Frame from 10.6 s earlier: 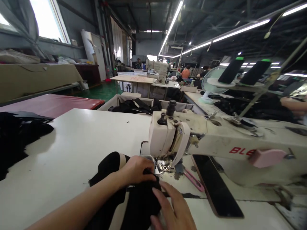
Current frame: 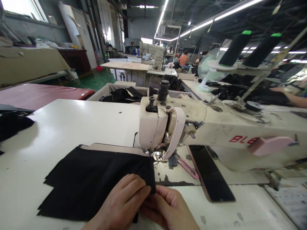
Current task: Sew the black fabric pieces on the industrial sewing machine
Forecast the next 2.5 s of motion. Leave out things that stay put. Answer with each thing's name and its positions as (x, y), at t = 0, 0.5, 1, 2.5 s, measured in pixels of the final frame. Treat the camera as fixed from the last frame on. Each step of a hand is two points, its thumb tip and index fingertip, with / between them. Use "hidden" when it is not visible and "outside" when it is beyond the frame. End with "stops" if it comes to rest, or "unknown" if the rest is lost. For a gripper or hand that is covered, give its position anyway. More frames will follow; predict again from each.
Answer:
black fabric piece with beige edge: (101, 181) (101, 182) (98, 180) (124, 199)
left hand: (146, 200)/(153, 193) (146, 198)/(154, 192) (142, 175)/(149, 165) (131, 176)/(140, 162)
right hand: (148, 191)/(141, 193) (157, 218)/(145, 195) (154, 195)/(146, 195) unknown

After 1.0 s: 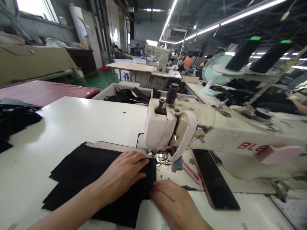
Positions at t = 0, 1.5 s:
black fabric piece with beige edge: (102, 179) (127, 200)
left hand: (145, 177)/(152, 167) (134, 177)/(143, 163)

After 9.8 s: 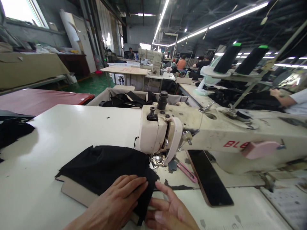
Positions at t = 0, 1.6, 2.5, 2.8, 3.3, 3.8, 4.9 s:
black fabric piece with beige edge: (109, 174) (107, 176) (106, 167) (106, 166) (102, 171) (105, 164) (104, 165)
left hand: (131, 200)/(149, 188) (145, 164)/(144, 167) (145, 151)/(144, 154) (146, 182)/(149, 183) (148, 186)/(152, 179) unknown
right hand: (161, 213)/(155, 184) (156, 194)/(147, 174) (159, 187)/(148, 169) (164, 188)/(156, 182) (162, 209)/(146, 187) (160, 197)/(148, 172) (158, 196)/(149, 171)

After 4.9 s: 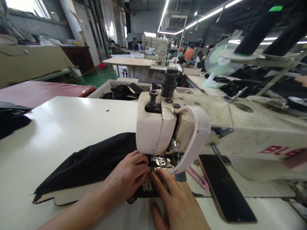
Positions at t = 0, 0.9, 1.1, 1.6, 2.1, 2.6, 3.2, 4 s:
black fabric piece with beige edge: (97, 166) (97, 165) (98, 165) (96, 164) (95, 164) (98, 160) (99, 156) outside
left hand: (148, 170)/(150, 177) (150, 170)/(151, 178) (148, 169)/(150, 177) (147, 165)/(148, 174) (148, 165)/(150, 172) (148, 156)/(148, 163) (147, 156)/(148, 160) (127, 208)/(130, 197)
right hand: (161, 203)/(150, 173) (161, 203)/(152, 174) (162, 201)/(151, 173) (164, 194)/(153, 170) (168, 189)/(153, 168) (170, 187)/(157, 171) (168, 190)/(156, 175) outside/(136, 192)

